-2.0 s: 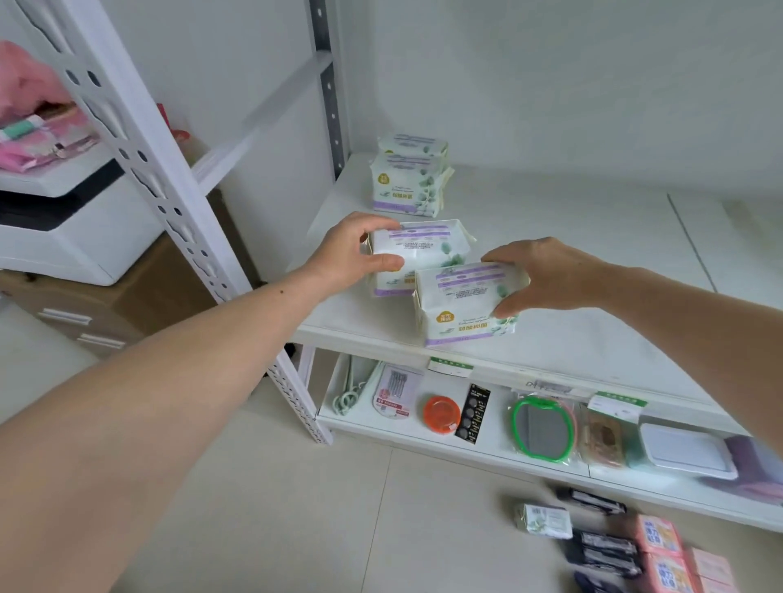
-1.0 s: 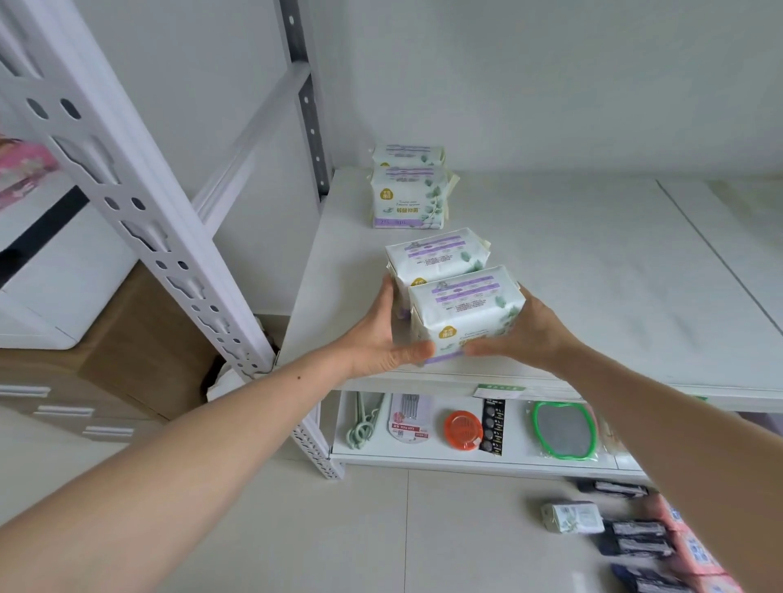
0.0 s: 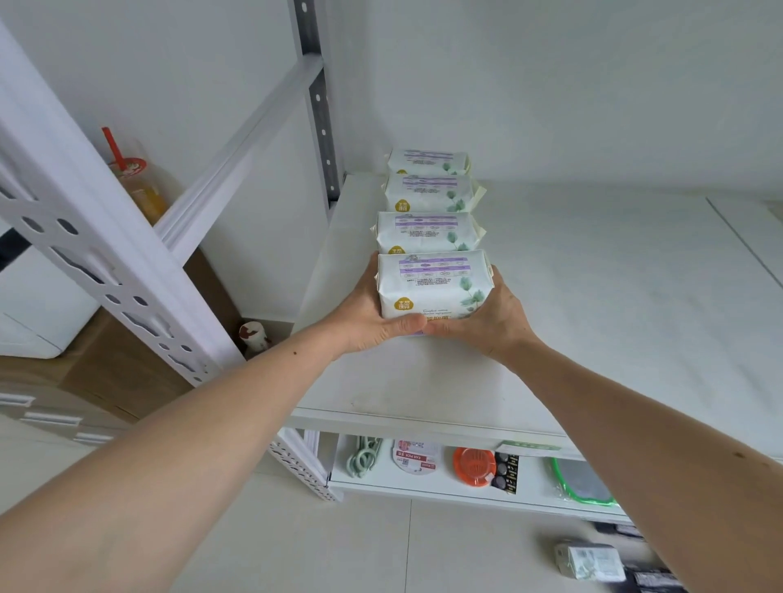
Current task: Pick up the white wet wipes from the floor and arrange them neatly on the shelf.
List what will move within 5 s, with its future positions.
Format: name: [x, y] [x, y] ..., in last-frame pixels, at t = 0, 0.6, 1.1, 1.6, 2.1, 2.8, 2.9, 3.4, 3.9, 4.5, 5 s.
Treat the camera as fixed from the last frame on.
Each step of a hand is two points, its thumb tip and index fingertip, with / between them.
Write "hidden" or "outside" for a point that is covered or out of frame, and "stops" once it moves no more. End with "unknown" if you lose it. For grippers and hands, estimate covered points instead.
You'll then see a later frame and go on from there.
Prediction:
white wet wipes pack: [434, 286] [435, 271] [431, 270] stops
left hand: [428, 322]/[407, 264] [424, 298]/[408, 251] [416, 304]/[401, 261] [424, 309]/[378, 268] [472, 355]/[446, 321] outside outside outside/[714, 592] outside/[607, 578] [584, 584]/[558, 534] [594, 583]/[567, 532]
right hand: [419, 325]/[456, 267] [417, 305]/[459, 253] [424, 311]/[462, 261] [438, 320]/[484, 274] [528, 370]/[550, 339] outside outside outside outside outside/[602, 539] [615, 583]/[603, 535]

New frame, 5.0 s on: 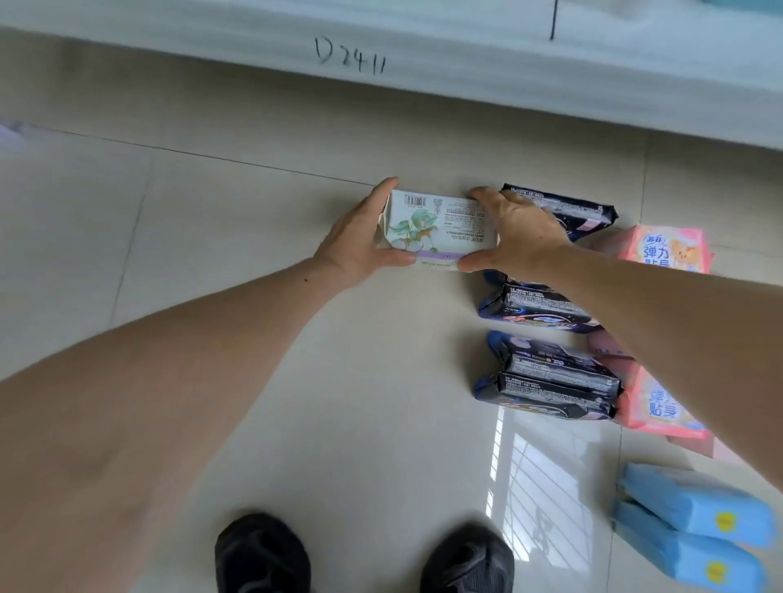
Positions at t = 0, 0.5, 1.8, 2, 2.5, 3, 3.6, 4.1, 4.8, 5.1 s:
white wet wipes pack: [439, 229] [386, 154] hidden hidden hidden hidden hidden hidden hidden hidden
left hand: [418, 263]/[397, 185] [332, 228]/[274, 48] unknown
right hand: [461, 267]/[470, 195] [455, 239]/[465, 75] unknown

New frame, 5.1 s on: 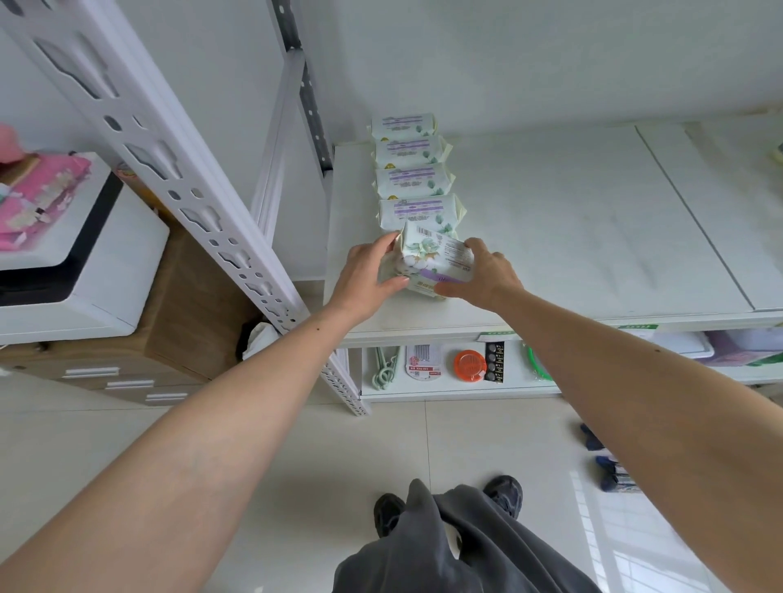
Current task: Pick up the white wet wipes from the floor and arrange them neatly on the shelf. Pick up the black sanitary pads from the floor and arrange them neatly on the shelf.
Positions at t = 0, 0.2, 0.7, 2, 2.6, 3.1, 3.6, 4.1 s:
white wet wipes pack: [433, 259] [438, 256] [454, 263] [428, 279] [424, 259] stops
left hand: [405, 279]/[395, 233] [421, 280]/[413, 228] [437, 290]/[416, 257] [419, 299]/[385, 248] [411, 276]/[384, 246] [416, 277]/[384, 245] [421, 271]/[398, 231] [535, 288]/[525, 251]
right hand: [436, 288]/[464, 247] [445, 290]/[470, 246] [452, 282]/[463, 280] [445, 298]/[463, 268] [437, 275]/[462, 256] [437, 275]/[462, 255] [457, 282]/[485, 255] [573, 311]/[596, 294]

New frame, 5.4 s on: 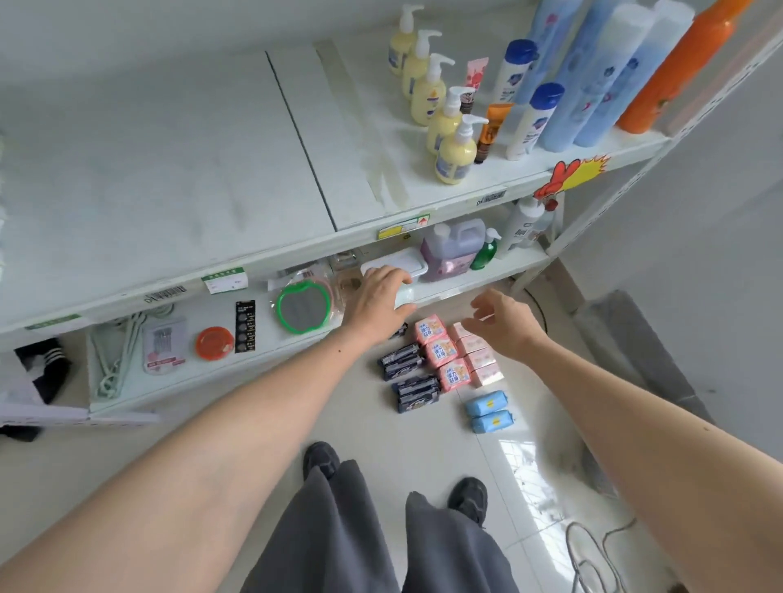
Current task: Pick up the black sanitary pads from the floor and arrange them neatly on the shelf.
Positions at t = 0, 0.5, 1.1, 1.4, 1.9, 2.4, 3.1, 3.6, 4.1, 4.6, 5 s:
black sanitary pad pack: [418, 400] [418, 400] [418, 400] [418, 400] [420, 397] [417, 398] [434, 411] [423, 403] [342, 422] [169, 410] [55, 293]
black sanitary pad pack: [415, 385] [415, 385] [415, 385] [415, 385] [410, 381] [411, 382] [428, 387] [412, 366] [324, 360] [132, 327] [9, 213]
left hand: [413, 302]/[407, 280] [418, 377]/[406, 362] [413, 425]/[399, 408] [418, 417]/[396, 398] [414, 407]/[403, 396] [410, 410]/[403, 400] [422, 424]/[409, 405] [405, 421]/[391, 403] [308, 458]/[284, 430] [108, 454]/[75, 421] outside
right hand: [464, 319]/[474, 306] [473, 367]/[473, 353] [445, 404]/[443, 383] [429, 400]/[424, 384] [417, 388]/[416, 380] [415, 384]/[421, 389] [427, 385]/[434, 391] [417, 375]/[419, 374] [322, 380]/[336, 387] [88, 365]/[128, 350] outside

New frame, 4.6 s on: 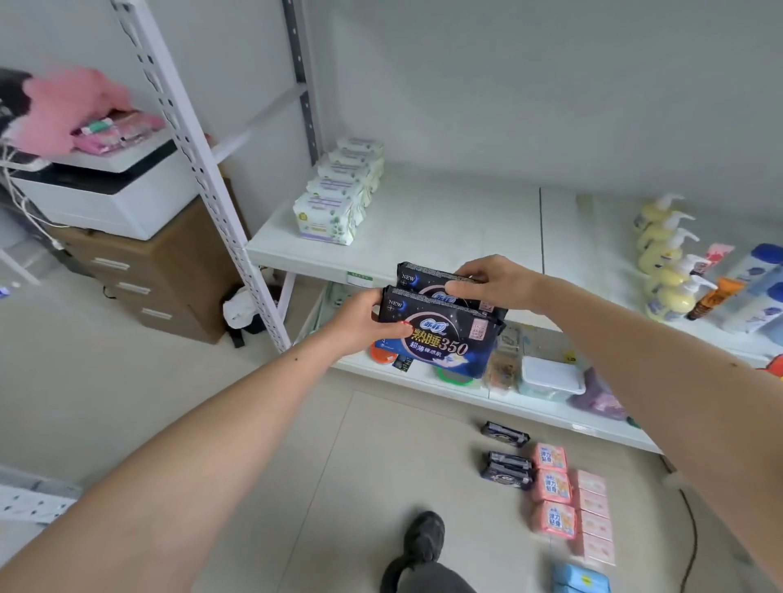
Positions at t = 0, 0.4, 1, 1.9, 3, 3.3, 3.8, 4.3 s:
black sanitary pad pack: [437, 334] [415, 249] [379, 201] [393, 196] stops
black sanitary pad pack: [445, 285] [422, 208] [384, 165] [397, 168] [394, 168] stops
left hand: [413, 331]/[406, 309] [394, 250]/[387, 234] [368, 204]/[364, 194] [385, 201]/[376, 186] [383, 192]/[394, 171] [381, 193]/[393, 167] [382, 194]/[386, 177] [382, 195]/[387, 176]
right hand: [444, 284]/[449, 291] [421, 207]/[426, 217] [386, 201]/[393, 183] [402, 201]/[407, 177] [400, 200]/[403, 178] [404, 204]/[403, 181] [396, 207]/[404, 184] [393, 207]/[406, 184]

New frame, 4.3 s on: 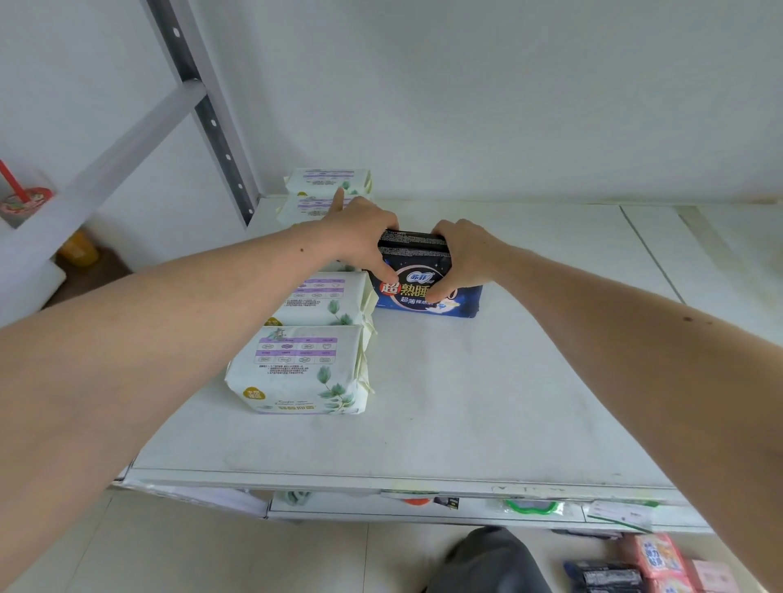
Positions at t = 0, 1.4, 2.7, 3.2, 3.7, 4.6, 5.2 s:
black sanitary pad pack: [608, 577] [608, 577] [608, 577] [608, 577] [608, 577] outside outside
left hand: [400, 280]/[395, 237] [570, 420]/[574, 361] outside outside [608, 583]/[587, 556] outside outside
right hand: [427, 301]/[434, 247] [658, 472]/[681, 390] outside outside outside/[628, 584] outside outside

